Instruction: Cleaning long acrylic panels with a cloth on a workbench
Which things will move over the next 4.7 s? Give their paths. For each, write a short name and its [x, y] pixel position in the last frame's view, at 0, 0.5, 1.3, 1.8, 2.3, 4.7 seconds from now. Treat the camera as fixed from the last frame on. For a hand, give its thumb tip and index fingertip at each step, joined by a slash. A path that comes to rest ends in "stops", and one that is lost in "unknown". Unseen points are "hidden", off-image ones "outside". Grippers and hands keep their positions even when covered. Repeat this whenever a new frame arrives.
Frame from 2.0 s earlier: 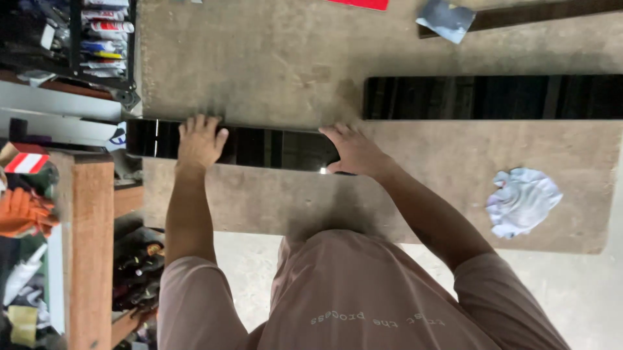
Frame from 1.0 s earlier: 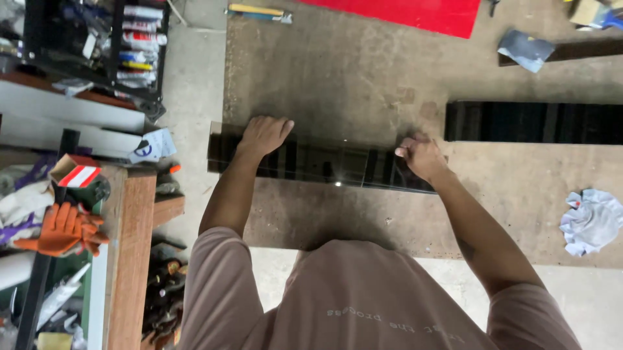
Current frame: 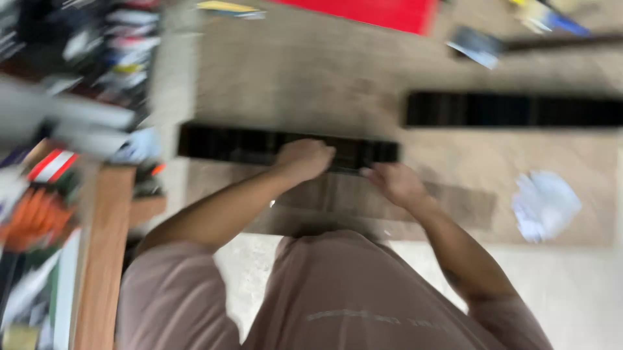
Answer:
long tinted acrylic panel: [336, 194] [396, 209] [429, 201] [416, 199] [412, 195] [408, 202]
white and purple cloth: [543, 205] [543, 205] [543, 205] [536, 210] [433, 177] [579, 172]
left hand: [336, 150]/[323, 164] [236, 144]/[263, 136] [315, 215]/[332, 205] [306, 187]/[324, 190] [317, 188]/[335, 187] [307, 217]/[319, 208]
right hand: [366, 175]/[379, 183] [418, 179]/[429, 187] [504, 159]/[489, 162] [539, 212]/[558, 215] [421, 195]/[440, 182] [595, 180]/[573, 164]

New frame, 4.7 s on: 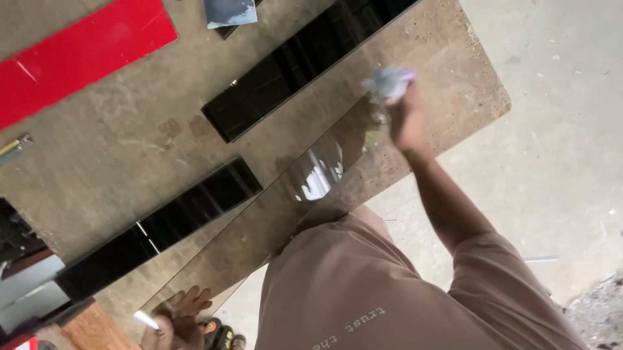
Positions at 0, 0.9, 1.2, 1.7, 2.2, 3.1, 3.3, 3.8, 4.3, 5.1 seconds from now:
long tinted acrylic panel: [277, 209] [273, 198] [279, 200] [275, 204] [265, 209] [253, 214] [268, 205] [258, 223] [282, 189] [278, 215]
white and purple cloth: [389, 85] [381, 123] [353, 142] [361, 136] [158, 284] [214, 255] [202, 273] [291, 200] [416, 104] [183, 332]
left hand: [160, 322]/[179, 295] [167, 283]/[183, 272] [167, 279]/[187, 265] [168, 280]/[192, 266] [146, 290]/[178, 251] [164, 271]/[180, 257] [184, 271]/[195, 254] [155, 287]/[180, 269] [138, 285]/[165, 269] [190, 273]/[200, 272]
right hand: [409, 83]/[386, 74] [361, 130]/[371, 111] [345, 152]/[351, 131] [351, 144]/[356, 124] [169, 304]/[157, 278] [228, 272]/[219, 249] [215, 280]/[212, 259] [297, 212]/[293, 195] [407, 120]/[409, 101] [210, 335]/[186, 328]

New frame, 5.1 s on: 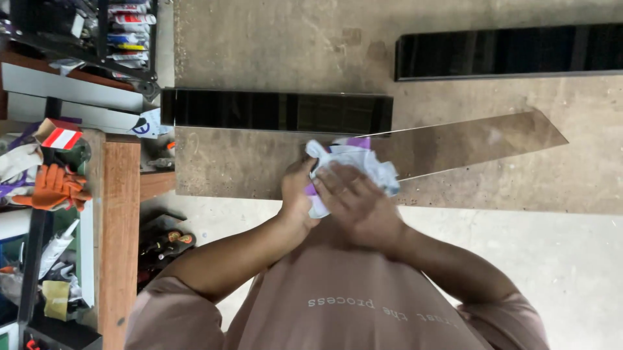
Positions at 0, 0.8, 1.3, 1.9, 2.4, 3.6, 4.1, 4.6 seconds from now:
long tinted acrylic panel: [438, 150] [419, 142] [416, 150] [472, 153] [464, 154] [428, 155] [411, 155] [417, 150]
white and purple cloth: [350, 173] [518, 141] [496, 137] [457, 155] [463, 131] [410, 142] [475, 145] [485, 139]
left hand: [314, 150]/[319, 156] [300, 129]/[310, 136] [291, 148]/[308, 155] [273, 150]/[294, 157] [355, 156]/[378, 149] [303, 154]/[318, 160] [294, 147]/[311, 155] [293, 146]/[308, 150]
right hand: [332, 202]/[321, 181] [522, 158]/[523, 138] [529, 151]/[521, 137] [482, 152]/[466, 146] [469, 147]/[474, 141] [433, 144]/[429, 126] [483, 144]/[496, 131] [479, 152]/[488, 134]

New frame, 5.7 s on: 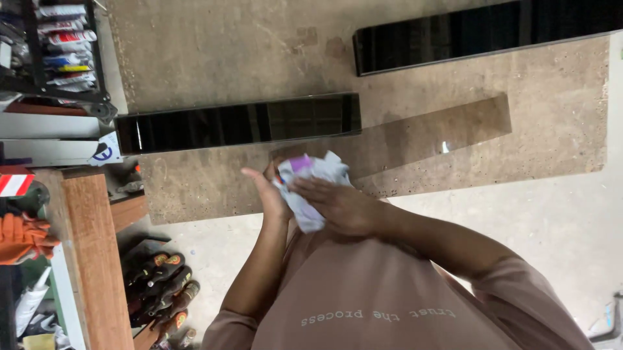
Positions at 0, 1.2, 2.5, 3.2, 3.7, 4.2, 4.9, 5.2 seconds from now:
long tinted acrylic panel: [394, 146] [513, 188] [489, 33] [491, 28] [492, 23] [482, 30] [492, 29] [483, 33]
white and purple cloth: [311, 185] [515, 160] stops
left hand: [250, 161]/[279, 150] [463, 259]/[499, 258] [360, 30]/[344, 24] [343, 18]/[329, 9] [397, 72]/[414, 27] [370, 41]/[355, 7] [354, 19]/[328, 25] [391, 73]/[393, 25]
right hand: [318, 226]/[307, 201] [539, 163]/[513, 146] [500, 42]/[502, 35] [506, 60]/[509, 52] [502, 59]/outside outside outside [581, 48]/outside

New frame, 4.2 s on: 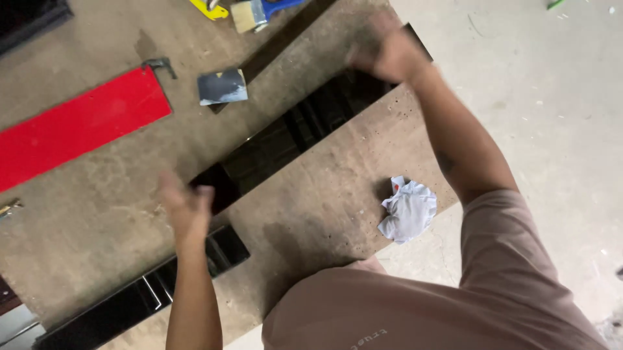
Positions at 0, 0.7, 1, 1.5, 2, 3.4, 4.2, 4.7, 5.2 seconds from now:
long tinted acrylic panel: [307, 124] [313, 122] [310, 124] [292, 141] stops
long tinted acrylic panel: [144, 297] [144, 297] [144, 297] [144, 297] [150, 296] [171, 328] [276, 286] [267, 285] [274, 258]
left hand: [205, 194]/[177, 172] [184, 178]/[173, 183] [245, 203]/[224, 162] [111, 264]/[91, 258] [104, 313]/[92, 306] [121, 348]/[129, 344] outside outside outside/[179, 333]
right hand: [357, 64]/[366, 24] [404, 18]/[402, 29] [404, 100]/[364, 39] [369, 120]/[339, 66] [205, 294]/[157, 263] [229, 243]/[242, 243] [242, 290]/[267, 272] [236, 288]/[260, 269] [383, 229]/[396, 206]

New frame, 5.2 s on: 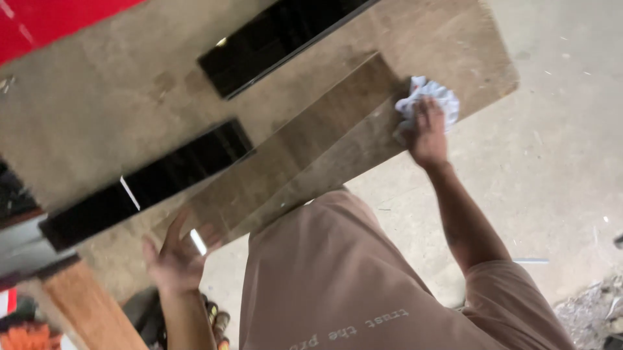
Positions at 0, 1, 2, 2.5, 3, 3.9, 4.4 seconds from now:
long tinted acrylic panel: [282, 156] [187, 200] [219, 177] [259, 164] [265, 154] [254, 160] [238, 160]
white and purple cloth: [427, 107] [182, 210] [169, 219] [273, 141] [280, 142] [379, 88] [144, 201]
left hand: [142, 239]/[184, 211] [125, 219]/[175, 198] [151, 207]/[177, 198] [138, 219]/[167, 213] [126, 216]/[156, 212] [131, 211]/[160, 207] [106, 206]/[134, 190]
right hand: [399, 129]/[417, 104] [181, 220]/[180, 197] [169, 245]/[153, 216] [281, 142]/[274, 126] [278, 150]/[274, 123] [359, 93]/[369, 82] [132, 246]/[117, 213]

